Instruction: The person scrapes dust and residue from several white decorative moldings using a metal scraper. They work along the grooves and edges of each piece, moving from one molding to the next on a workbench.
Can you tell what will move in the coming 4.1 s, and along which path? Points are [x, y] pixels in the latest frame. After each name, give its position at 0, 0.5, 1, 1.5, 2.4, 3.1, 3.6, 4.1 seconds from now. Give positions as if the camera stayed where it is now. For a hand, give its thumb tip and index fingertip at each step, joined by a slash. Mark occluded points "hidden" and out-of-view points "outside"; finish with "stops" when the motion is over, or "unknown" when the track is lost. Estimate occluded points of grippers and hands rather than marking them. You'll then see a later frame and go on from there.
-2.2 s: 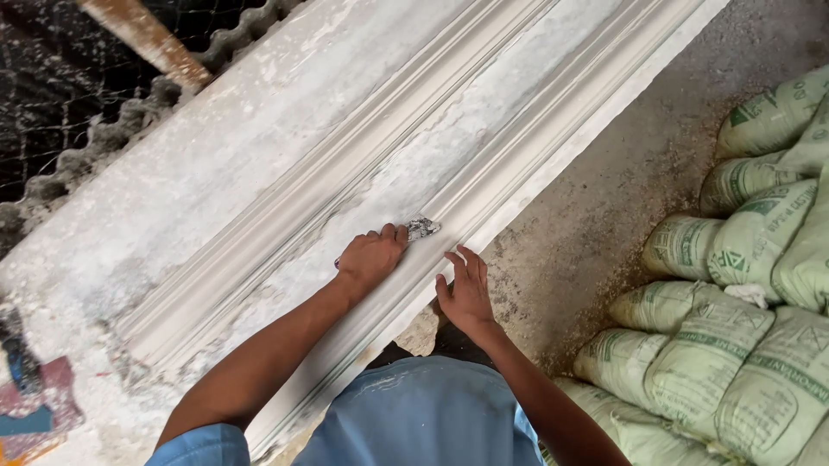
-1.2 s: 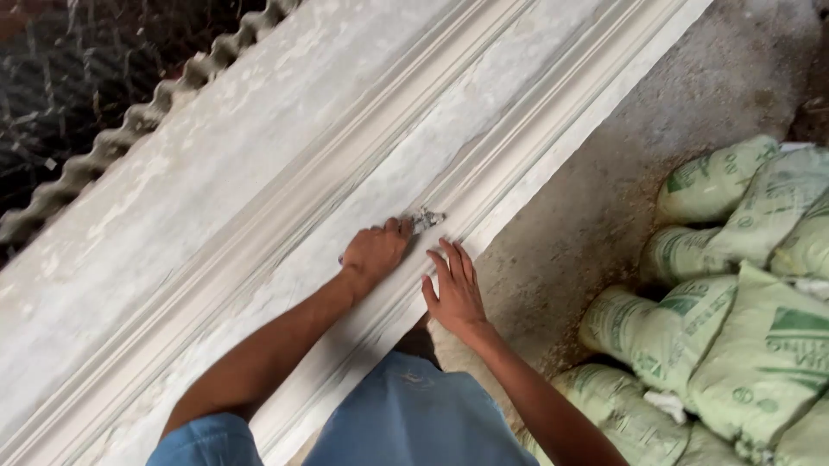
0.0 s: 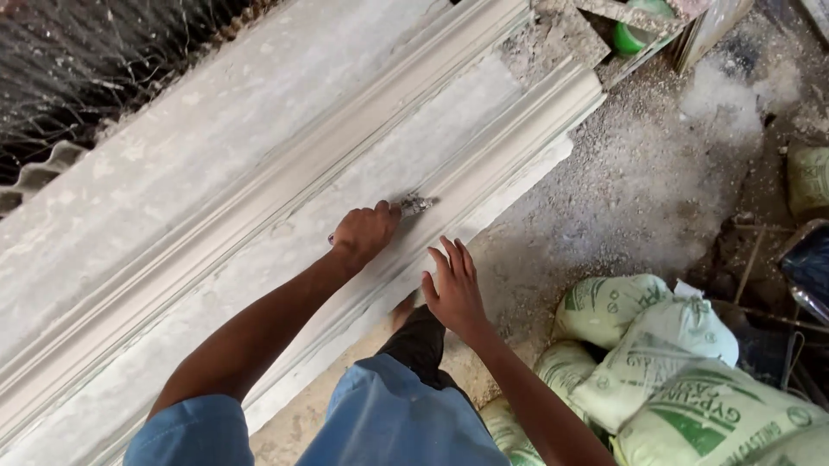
metal scraper with purple patterned handle: [392, 215] [496, 121] [565, 37] [476, 101] [590, 26] [664, 99] [651, 103] [637, 81]
left hand: [377, 225]/[387, 216] [486, 130]/[489, 128] [569, 46]/[564, 49] [482, 91]/[468, 115] [595, 58]/[601, 21] [565, 82]/[542, 76] [551, 98]/[528, 92] [549, 98]/[528, 91]
right hand: [425, 273]/[428, 249] [512, 176]/[514, 157] [582, 136]/[585, 117] [648, 108]/[637, 97] [666, 80]/[643, 75] [678, 101]/[656, 98] [658, 103]/[638, 102] [646, 83]/[627, 83]

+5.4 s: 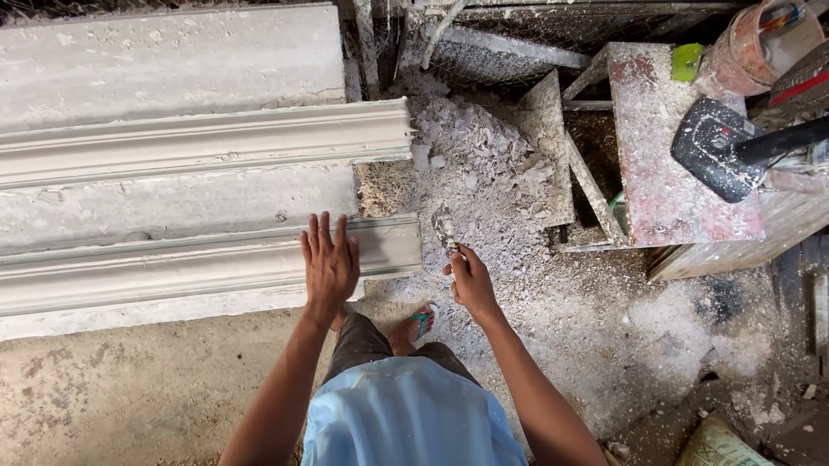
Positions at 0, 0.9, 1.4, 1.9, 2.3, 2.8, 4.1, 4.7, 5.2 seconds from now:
metal scraper with purple patterned handle: [452, 246] [382, 203] [293, 196] [306, 305] [248, 318] [193, 304] [265, 291] [305, 287] [352, 284]
left hand: [355, 239]/[347, 218] [380, 226]/[378, 211] [282, 208]/[299, 197] [314, 323]/[317, 322] [249, 341]/[246, 316] [178, 323]/[195, 302] [251, 313]/[268, 294] [290, 309]/[307, 289] [338, 305]/[353, 287]
right hand: [453, 255]/[448, 249] [423, 261]/[414, 248] [450, 277]/[444, 265] [394, 281]/[390, 270] [346, 300]/[342, 292] [311, 332]/[315, 324] [314, 329]/[316, 320] [352, 324]/[356, 315] [388, 318]/[392, 308]

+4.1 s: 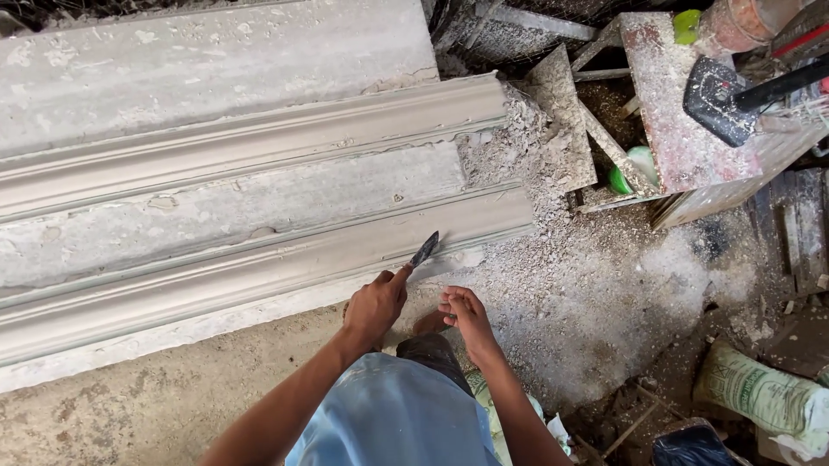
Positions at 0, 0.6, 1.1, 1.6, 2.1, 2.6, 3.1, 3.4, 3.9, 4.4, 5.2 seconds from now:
metal scraper with purple patterned handle: [409, 265] [448, 256] [488, 247] [526, 234] [445, 174] [383, 214] [404, 300] [426, 275] [427, 260] [402, 262] [296, 286]
left hand: [401, 288]/[411, 268] [439, 278]/[449, 258] [481, 268]/[489, 250] [525, 249]/[526, 230] [437, 185]/[451, 179] [382, 241]/[379, 209] [433, 319]/[393, 302] [457, 279]/[418, 285] [468, 255]/[427, 266] [442, 259]/[404, 265] [342, 289]/[303, 291]
right hand: [452, 296]/[445, 290] [486, 286]/[479, 280] [511, 278]/[504, 270] [536, 275]/[529, 269] [546, 282]/[538, 276] [513, 274]/[506, 268] [470, 238]/[459, 232] [480, 233]/[467, 231] [449, 238]/[436, 237] [401, 261]/[408, 257] [280, 285]/[306, 276]

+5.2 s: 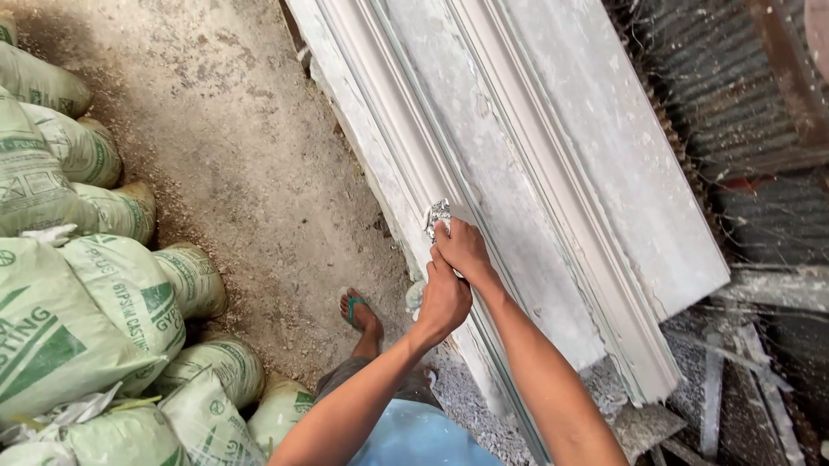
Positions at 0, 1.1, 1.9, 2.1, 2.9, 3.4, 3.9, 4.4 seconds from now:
metal scraper with purple patterned handle: [442, 237] [364, 81] outside outside outside outside outside outside
left hand: [457, 284]/[441, 245] [370, 110]/[357, 84] outside outside outside outside outside outside
right hand: [439, 222]/[446, 241] [360, 68]/[375, 97] outside outside outside outside outside outside

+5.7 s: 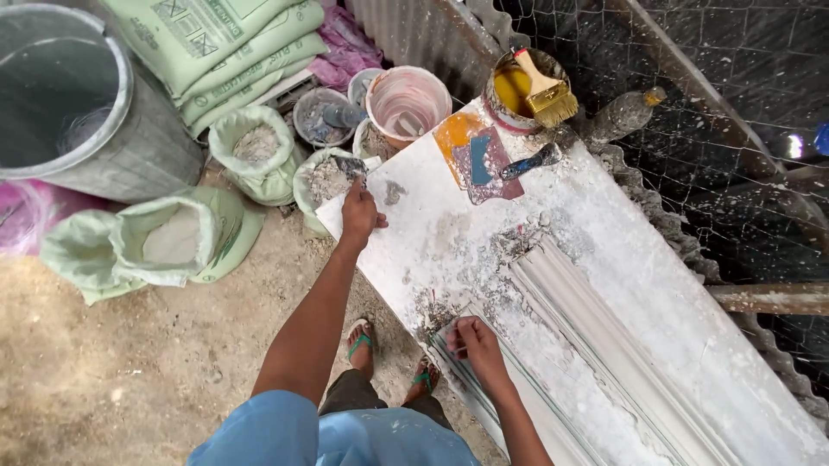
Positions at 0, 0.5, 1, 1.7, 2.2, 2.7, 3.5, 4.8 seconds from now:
metal scraper with purple patterned handle: [358, 185] [372, 229] [375, 224] [558, 364] [614, 342] [631, 331] [578, 270] [589, 288]
left hand: [362, 194]/[360, 176] [366, 228]/[377, 216] [370, 257]/[373, 221] [567, 366]/[553, 360] [613, 344]/[606, 321] [596, 328]/[607, 316] [556, 263]/[561, 257] [589, 296]/[592, 293]
right hand: [462, 322]/[452, 329] [460, 317]/[448, 315] [490, 343]/[477, 341] [552, 395]/[566, 365] [618, 366]/[617, 340] [645, 348]/[632, 329] [592, 283]/[579, 269] outside

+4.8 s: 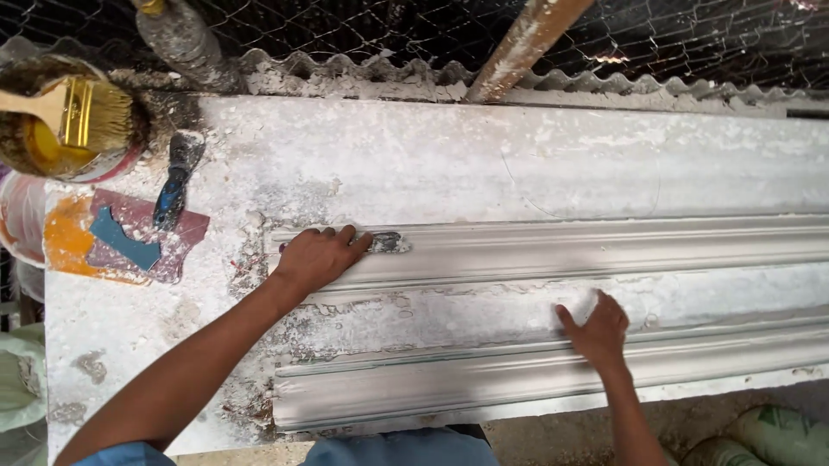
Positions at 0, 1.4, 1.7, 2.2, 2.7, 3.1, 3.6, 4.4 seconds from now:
metal scraper with purple patterned handle: [352, 242] [438, 227] [478, 227] [642, 221] [722, 224] [826, 219] outside outside
left hand: [356, 253]/[363, 239] [428, 233]/[448, 225] [469, 234]/[492, 223] [633, 228]/[648, 222] [716, 232]/[728, 224] [821, 223]/[818, 219] outside outside
right hand: [557, 307]/[596, 295] [572, 312]/[625, 291] [576, 312]/[630, 289] [661, 310]/[684, 289] [728, 285]/[773, 276] [740, 289]/[772, 277] outside outside

